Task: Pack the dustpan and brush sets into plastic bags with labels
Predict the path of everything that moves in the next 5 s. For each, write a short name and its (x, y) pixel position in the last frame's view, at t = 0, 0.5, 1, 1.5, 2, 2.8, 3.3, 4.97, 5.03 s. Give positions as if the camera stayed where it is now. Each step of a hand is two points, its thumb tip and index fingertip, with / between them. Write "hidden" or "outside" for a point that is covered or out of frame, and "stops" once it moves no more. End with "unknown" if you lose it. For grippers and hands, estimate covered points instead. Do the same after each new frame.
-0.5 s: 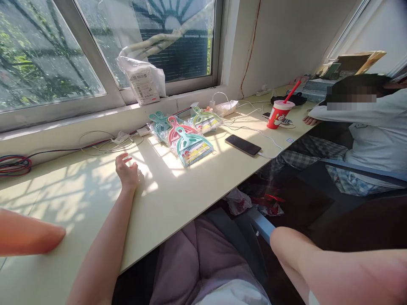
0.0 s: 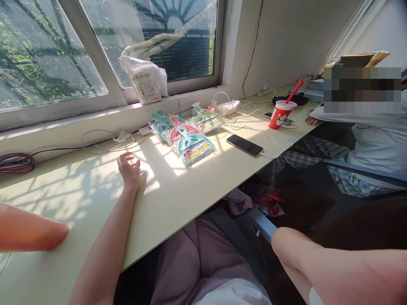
teal dustpan: (194, 147) (194, 147) (194, 147) (165, 148) (128, 155) (135, 152) (137, 159) stops
teal hand brush: (193, 144) (193, 144) (193, 144) (164, 147) (127, 153) (134, 151) (136, 157) stops
colorful paper label: (199, 152) (199, 152) (199, 152) (171, 154) (133, 162) (144, 158) (146, 164) (150, 162) (150, 161)
clear plastic bag: (195, 148) (195, 148) (195, 148) (165, 151) (128, 158) (133, 155) (132, 160) hidden (71, 184)
left hand: (138, 162)/(132, 154) (137, 163)/(135, 155) (138, 164)/(141, 158) (126, 153)/(149, 153) (122, 163)/(117, 157) (128, 163)/(130, 155) (113, 159)/(121, 161) (107, 158)/(96, 154) (112, 156)/(102, 151)

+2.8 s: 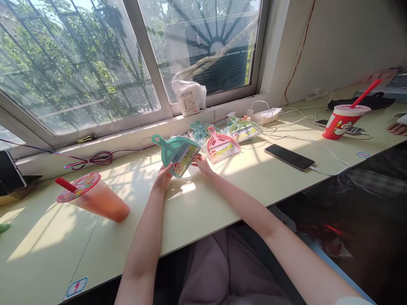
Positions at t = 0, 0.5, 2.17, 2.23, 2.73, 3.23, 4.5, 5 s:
teal dustpan: (177, 155) (178, 161) (179, 162) (179, 161) (176, 158) (165, 151) (188, 153) (162, 172)
teal hand brush: (176, 153) (177, 159) (180, 161) (179, 160) (176, 157) (168, 152) (191, 148) (190, 166)
colorful paper label: (184, 160) (185, 165) (190, 164) (189, 163) (188, 165) hidden (206, 172) (206, 172)
clear plastic bag: (177, 157) (176, 161) hidden (142, 173) stops
left hand: (172, 163)/(174, 157) (161, 159)/(166, 161) (159, 157)/(152, 154) (163, 156)/(156, 152) (165, 157)/(167, 160) (163, 157)/(162, 156) (187, 153)/(184, 150) (156, 159)/(151, 167)
right hand: (191, 155)/(192, 156) (188, 158)/(191, 155) (190, 156)/(192, 153) (191, 156)/(193, 152) (192, 160)/(190, 155) (189, 158)/(188, 147) (192, 144)/(194, 150) (183, 150)/(190, 157)

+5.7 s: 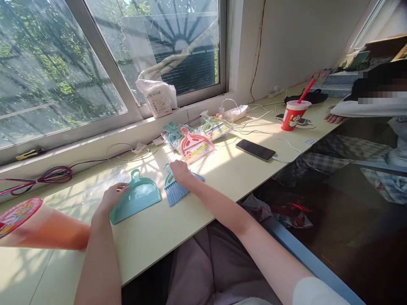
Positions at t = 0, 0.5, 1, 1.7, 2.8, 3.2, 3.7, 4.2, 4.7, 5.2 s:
teal dustpan: (136, 198) (139, 196) (131, 185) (161, 194) (142, 178) (138, 176) (154, 167) (151, 167) (155, 166) (158, 164)
teal hand brush: (177, 188) (174, 186) (158, 187) (161, 192) (143, 177) (140, 175) (153, 166) (150, 166) (153, 166) (156, 164)
colorful paper label: (181, 176) (181, 176) (181, 176) hidden hidden (173, 188) (162, 168) (159, 168) (160, 166) (165, 162)
left hand: (129, 187)/(128, 187) (133, 181)/(128, 184) (121, 176)/(122, 174) (155, 179)/(158, 179) (136, 181)/(135, 180) (138, 180)/(134, 174) (156, 173)/(145, 171) (158, 176)/(144, 166) (144, 170)/(142, 167) (127, 188)/(129, 184)
right hand: (177, 169)/(173, 170) (176, 171)/(174, 169) (155, 170)/(156, 167) (155, 175)/(154, 168) unknown

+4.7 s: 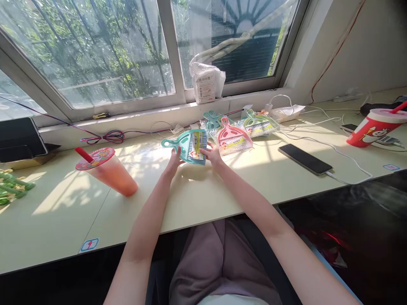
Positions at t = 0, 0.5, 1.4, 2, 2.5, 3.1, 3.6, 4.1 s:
clear plastic bag: (149, 156) (151, 155) (156, 154) (165, 148) (168, 135) (178, 136) (182, 136) (187, 139)
left hand: (183, 148)/(179, 145) (163, 159)/(165, 157) (165, 157)/(163, 154) (165, 152)/(166, 150) (176, 148)/(171, 143) (160, 146)/(154, 143) (179, 149)/(176, 141) (177, 145)/(179, 142)

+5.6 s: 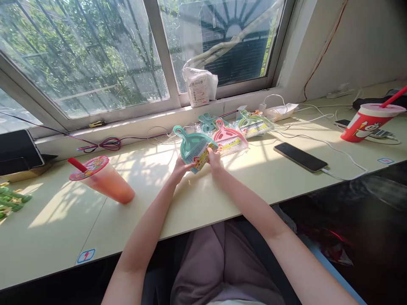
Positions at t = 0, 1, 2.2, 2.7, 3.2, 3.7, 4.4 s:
teal dustpan: (195, 148) (188, 145) (174, 148) (177, 153) (178, 154) (179, 153) (180, 150)
teal hand brush: (195, 147) (187, 143) (173, 147) (175, 151) (177, 152) (178, 150) (177, 147)
colorful paper label: (202, 158) (194, 151) (181, 151) (181, 156) (182, 158) (185, 157) (189, 155)
clear plastic bag: (195, 149) (189, 146) (176, 150) (178, 155) (179, 155) (181, 155) (182, 152)
left hand: (198, 163)/(193, 154) (191, 160)/(188, 152) (167, 157)/(167, 153) (166, 162)/(167, 159) (166, 159)/(166, 162) (169, 167)/(167, 165) (171, 168)/(171, 157)

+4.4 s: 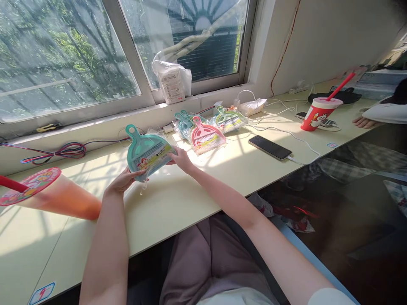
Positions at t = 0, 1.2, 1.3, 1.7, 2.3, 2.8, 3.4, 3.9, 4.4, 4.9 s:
teal dustpan: (148, 153) (145, 152) (147, 151) (148, 154) (131, 162) stops
teal hand brush: (147, 151) (148, 149) (149, 149) (150, 152) (132, 160) stops
colorful paper label: (155, 159) (143, 162) (145, 161) (146, 164) (129, 169) stops
clear plastic bag: (150, 156) (144, 155) (146, 155) (147, 157) (131, 165) stops
pink dustpan and brush set: (206, 136) (206, 136) (206, 136) (206, 136) (206, 136) (204, 140) (180, 137) (169, 152) (159, 147) (159, 150)
colorful paper label: (209, 142) (209, 142) (209, 142) (209, 142) (209, 142) (206, 147) (184, 146) (178, 160) (183, 160) (198, 180)
left hand: (147, 172)/(146, 160) (147, 157)/(142, 158) (147, 157)/(142, 158) (148, 159)/(143, 159) (128, 167)/(127, 170) (130, 167)/(121, 167) (156, 151)/(163, 147) (163, 156)/(160, 149) (154, 153)/(152, 150) (154, 155)/(154, 153)
right hand: (164, 153)/(163, 148) (167, 156)/(173, 152) (170, 155)/(175, 152) (174, 156)/(175, 155) (210, 131)/(210, 126) (224, 139)/(222, 138) (202, 136)/(200, 135) (189, 142)/(187, 138) (182, 146)/(181, 150) (171, 158)/(173, 149)

